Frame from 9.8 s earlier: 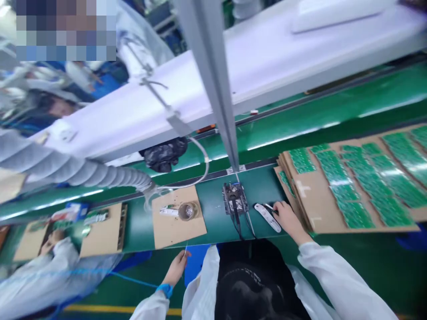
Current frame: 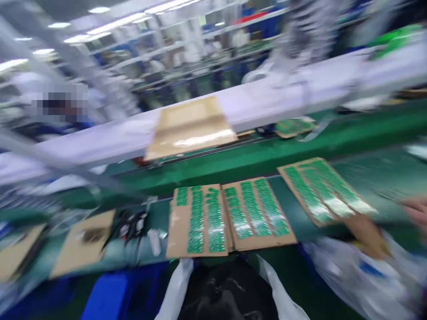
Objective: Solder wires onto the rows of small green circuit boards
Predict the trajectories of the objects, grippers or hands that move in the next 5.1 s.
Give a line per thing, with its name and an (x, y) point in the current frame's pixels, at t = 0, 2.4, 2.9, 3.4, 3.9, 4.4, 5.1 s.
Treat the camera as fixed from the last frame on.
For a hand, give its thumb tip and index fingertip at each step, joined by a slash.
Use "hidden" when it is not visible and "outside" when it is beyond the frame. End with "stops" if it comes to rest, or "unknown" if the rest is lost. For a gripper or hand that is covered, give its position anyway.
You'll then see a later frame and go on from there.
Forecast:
small green circuit board with display: hidden (84, 224) (84, 224) (84, 224) (85, 223) (74, 234) (61, 237)

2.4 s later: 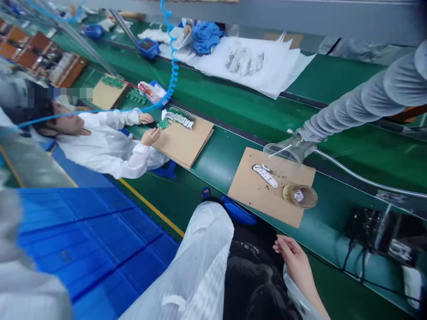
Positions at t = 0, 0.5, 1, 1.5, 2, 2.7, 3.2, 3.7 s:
small green circuit board with display: (268, 170) (268, 170) (268, 170) (269, 170) (261, 179) (248, 173) (229, 185) (230, 185)
right hand: (279, 239)/(277, 238) (280, 225)/(275, 225) (271, 209)/(269, 206) (276, 207)/(273, 204) (274, 203)/(273, 200) (270, 200)/(268, 198) (252, 192)/(251, 192) (261, 198)/(259, 197)

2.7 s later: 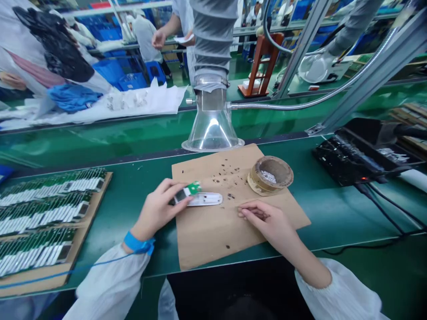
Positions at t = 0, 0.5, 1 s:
small green circuit board with display: (186, 192) (167, 239) (170, 238)
left hand: (190, 196)/(188, 186) (168, 244)/(165, 231) (174, 242)/(173, 228)
right hand: (242, 209)/(239, 209) (212, 218)/(211, 220) (228, 217)/(225, 218)

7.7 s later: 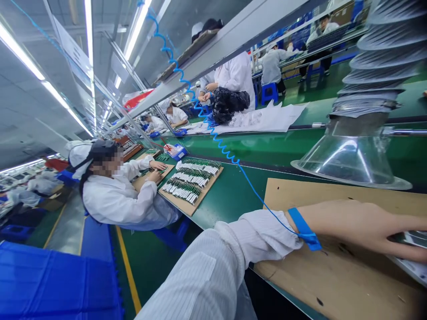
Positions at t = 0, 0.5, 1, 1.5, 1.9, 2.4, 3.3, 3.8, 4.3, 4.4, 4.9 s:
small green circuit board with display: (414, 240) outside (417, 250) (423, 253) (425, 254) (420, 253) (423, 253) (424, 254) (426, 253) outside outside
left hand: (425, 263)/(421, 272) outside/(418, 245) outside/(393, 251) outside/(388, 249) outside/(390, 249) (424, 265)/(391, 248) outside/(393, 249) outside/(392, 250) outside/(388, 248) outside/(394, 244) outside/(387, 243)

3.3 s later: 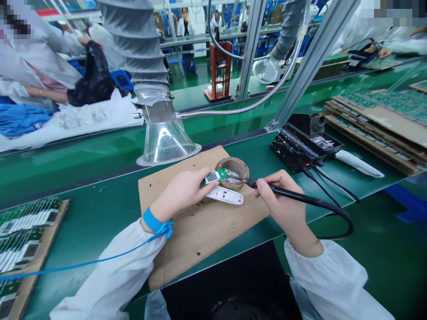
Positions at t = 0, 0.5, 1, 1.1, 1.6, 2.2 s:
black soldering iron: (272, 188) (272, 188) (277, 189) (290, 184) (321, 181) (306, 186)
right hand: (256, 179)/(260, 187) (256, 180)/(261, 186) (263, 178)/(266, 184) (280, 174)/(282, 180) (319, 170)/(318, 179) (299, 178)/(298, 183)

